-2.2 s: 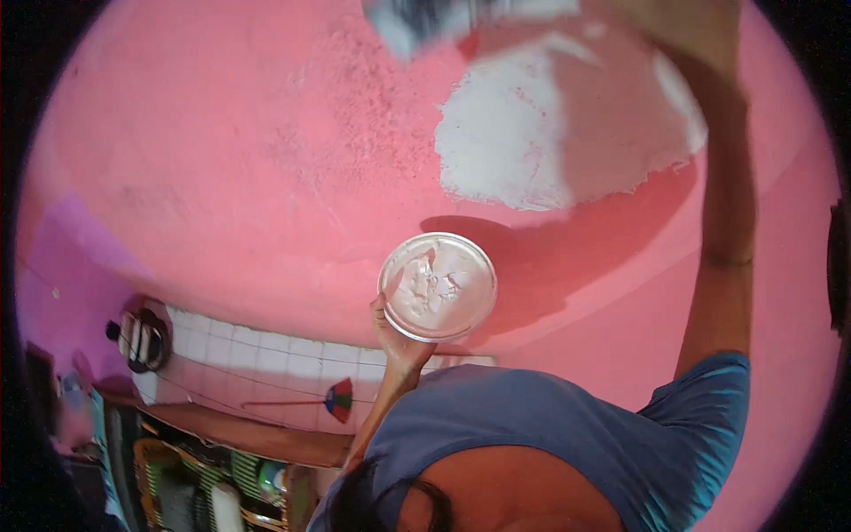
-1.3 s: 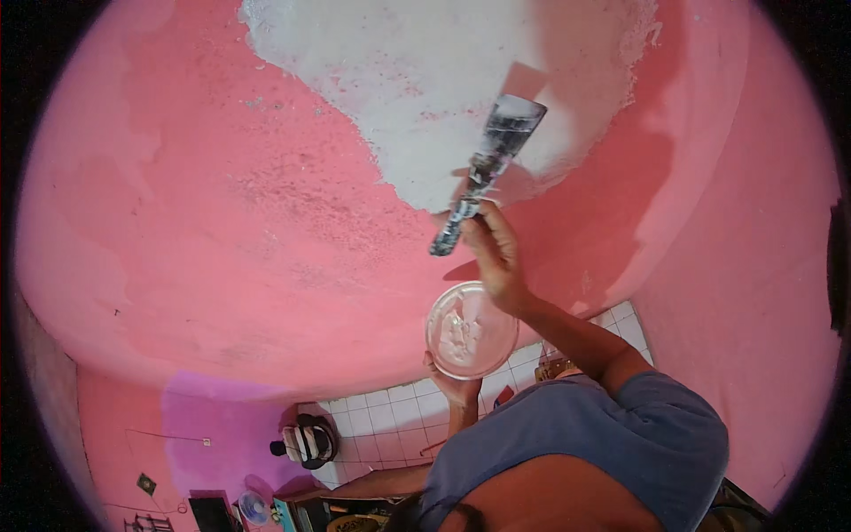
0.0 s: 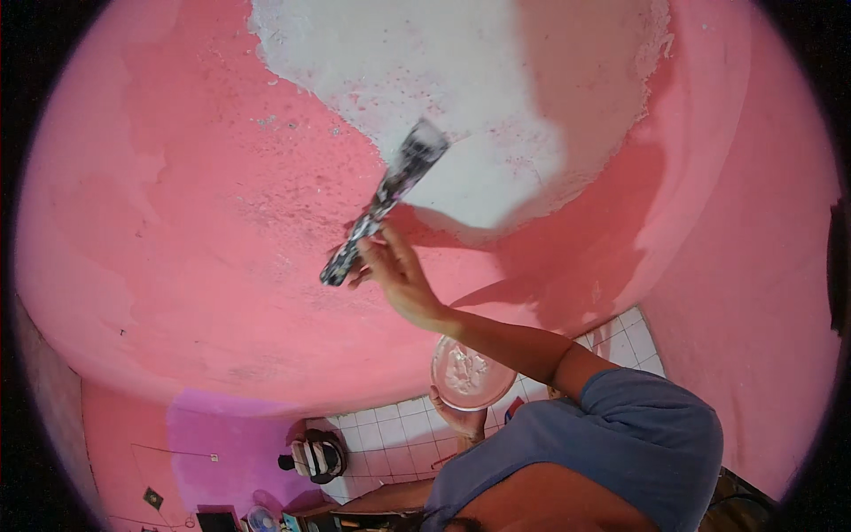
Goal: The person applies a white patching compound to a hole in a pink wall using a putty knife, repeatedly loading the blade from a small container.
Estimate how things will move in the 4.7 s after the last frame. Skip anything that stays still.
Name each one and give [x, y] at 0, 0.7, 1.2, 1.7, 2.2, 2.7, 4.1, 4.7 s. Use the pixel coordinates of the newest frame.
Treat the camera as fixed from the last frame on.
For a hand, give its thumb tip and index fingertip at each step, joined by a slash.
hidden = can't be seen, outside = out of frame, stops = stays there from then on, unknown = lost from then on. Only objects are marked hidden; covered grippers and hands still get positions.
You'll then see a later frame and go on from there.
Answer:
metal putty knife with black handle: [386, 197] [419, 195] [468, 177] [347, 256] [564, 301] [575, 330] [540, 95] [568, 129]
round white plastic lid with putty: [475, 366] [477, 365] [481, 364] [474, 368] [505, 341] [522, 334] [517, 292] [521, 288]
left hand: [432, 388]/[449, 362] [434, 387]/[453, 361] [436, 382]/[454, 359] [430, 386]/[448, 362] [441, 352]/[473, 323] [461, 341]/[497, 315] [435, 301]/[470, 259] [442, 293]/[471, 252]
right hand: [366, 242]/[354, 228] [389, 230]/[381, 210] [432, 198]/[425, 176] [349, 310]/[340, 293] [597, 308]/[583, 282] [601, 334]/[601, 317] [607, 105]/[567, 96] [627, 139]/[582, 92]

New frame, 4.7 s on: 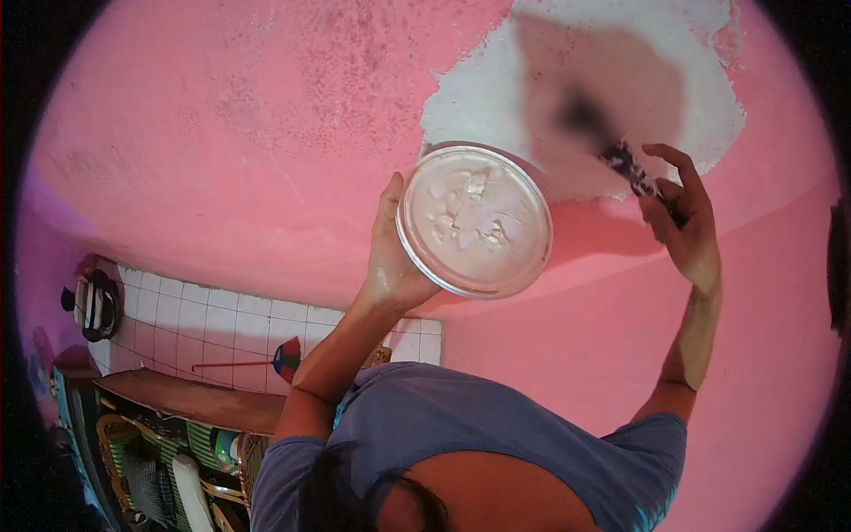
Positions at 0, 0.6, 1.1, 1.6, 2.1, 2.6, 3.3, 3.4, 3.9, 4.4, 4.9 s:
metal putty knife with black handle: [618, 157] [628, 92] [609, 50] [617, 61] [609, 65] [623, 58] [606, 59] [588, 57] [539, 33] [553, 14] [532, 15]
round white plastic lid with putty: [475, 222] [468, 221] [468, 224] [473, 229] [474, 232] [473, 232] [480, 235] [474, 230] [471, 241] [459, 237] [462, 233]
left hand: [393, 176]/[451, 162] [409, 176]/[464, 165] [407, 178]/[462, 170] [415, 184]/[471, 178] [414, 189]/[466, 181] [417, 189]/[468, 179] [421, 187]/[475, 181] [424, 187]/[477, 182] [416, 197]/[467, 188] [403, 194]/[452, 182] [409, 188]/[462, 181]
right hand: [646, 196]/[650, 153] [675, 96]/[675, 89] [639, 36]/[646, 24] [660, 45]/[660, 27] [647, 51]/[651, 47] [655, 47]/[660, 49] [626, 34]/[616, 24] [617, 47]/[606, 35] [542, 11]/outside [568, 26]/outside [552, 3]/outside

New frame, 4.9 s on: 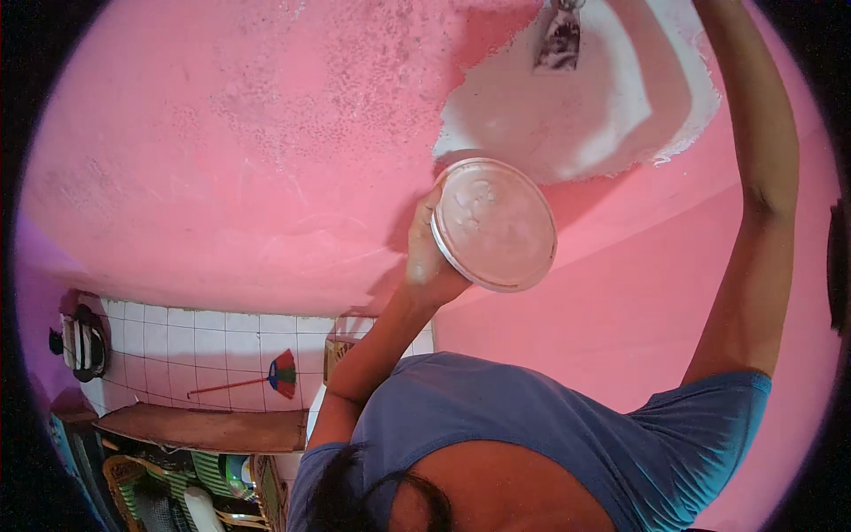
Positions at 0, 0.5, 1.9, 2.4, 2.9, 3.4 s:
metal putty knife with black handle: [565, 19] [610, 67] [528, 256] [520, 273] [532, 274] [591, 181]
round white plastic lid with putty: [493, 225] [503, 231] [462, 226] [451, 235] [459, 238] [482, 223]
left hand: [438, 183]/[487, 174] [442, 186]/[491, 178] [393, 193]/[436, 185] [379, 208]/[427, 197] [385, 213]/[436, 201] [412, 186]/[455, 174]
right hand: [588, 11]/outside [616, 49]/[615, 25] [555, 288]/[559, 268] [540, 298]/[545, 278] [564, 280]/[563, 267] [630, 197]/[629, 181]

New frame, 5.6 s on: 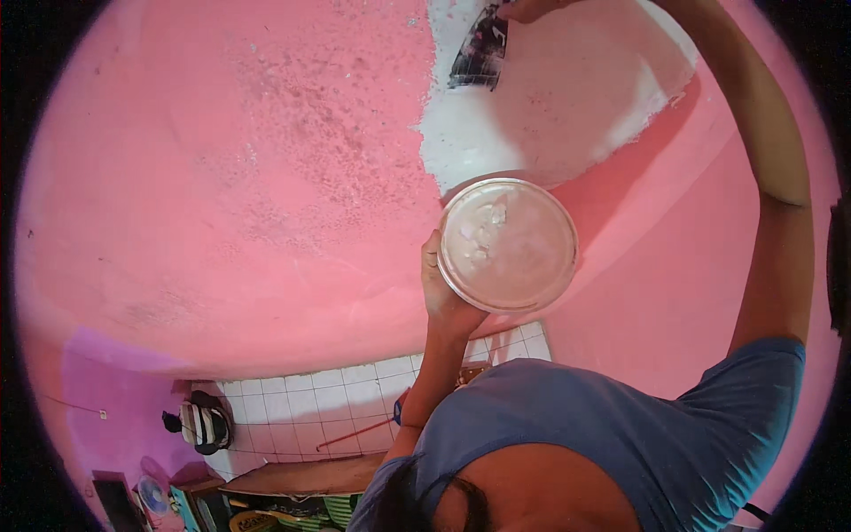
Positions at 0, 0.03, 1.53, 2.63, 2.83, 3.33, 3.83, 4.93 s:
metal putty knife with black handle: [491, 27] [501, 22] [488, 17] [487, 53] [491, 39] [467, 58] [479, 64] [412, 31]
right hand: outside outside outside [516, 34]/[526, 8] [530, 23]/[542, 1] [527, 31]/[541, 10] [501, 45]/[517, 21] [452, 20]/outside

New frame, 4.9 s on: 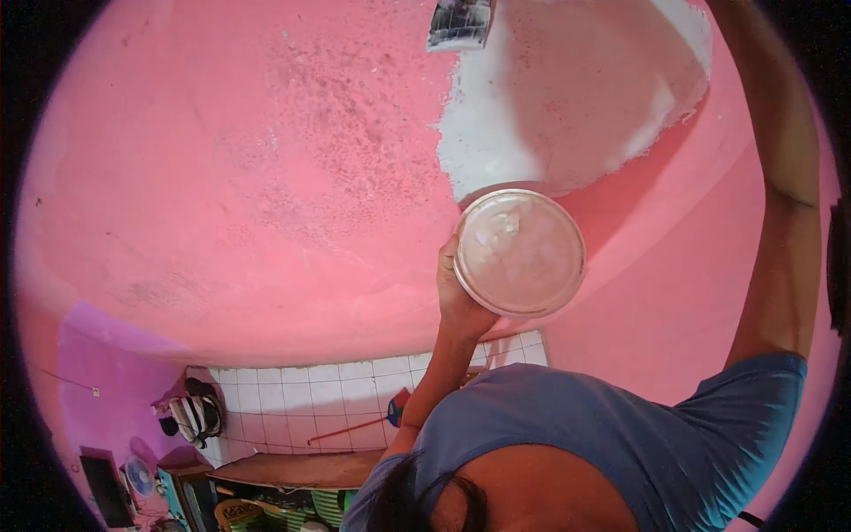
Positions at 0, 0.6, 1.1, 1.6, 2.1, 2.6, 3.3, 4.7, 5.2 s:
metal putty knife with black handle: [463, 13] [458, 21] [490, 48] [484, 70] [496, 96] [466, 31] outside [511, 49] outside
right hand: [507, 8]/outside [467, 19]/outside [462, 23]/outside [450, 26]/outside [451, 40]/[441, 11] [482, 3]/outside outside [532, 20]/outside outside

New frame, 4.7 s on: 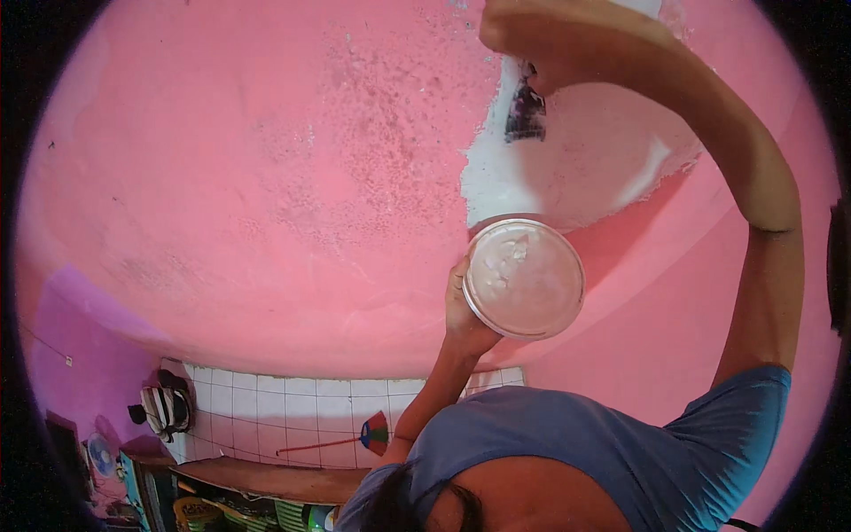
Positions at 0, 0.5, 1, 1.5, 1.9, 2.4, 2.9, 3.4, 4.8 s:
metal putty knife with black handle: [528, 93] [574, 18] outside outside [538, 16] [532, 17] [563, 24] [552, 55] [579, 41]
left hand: [476, 261]/[502, 237] [455, 263]/[487, 239] [462, 258]/[501, 239] [467, 256]/[503, 237] stops
right hand: [549, 68]/[539, 34] [550, 15]/outside outside outside outside outside [596, 7]/outside [584, 38]/[587, 16] [592, 27]/[595, 1]

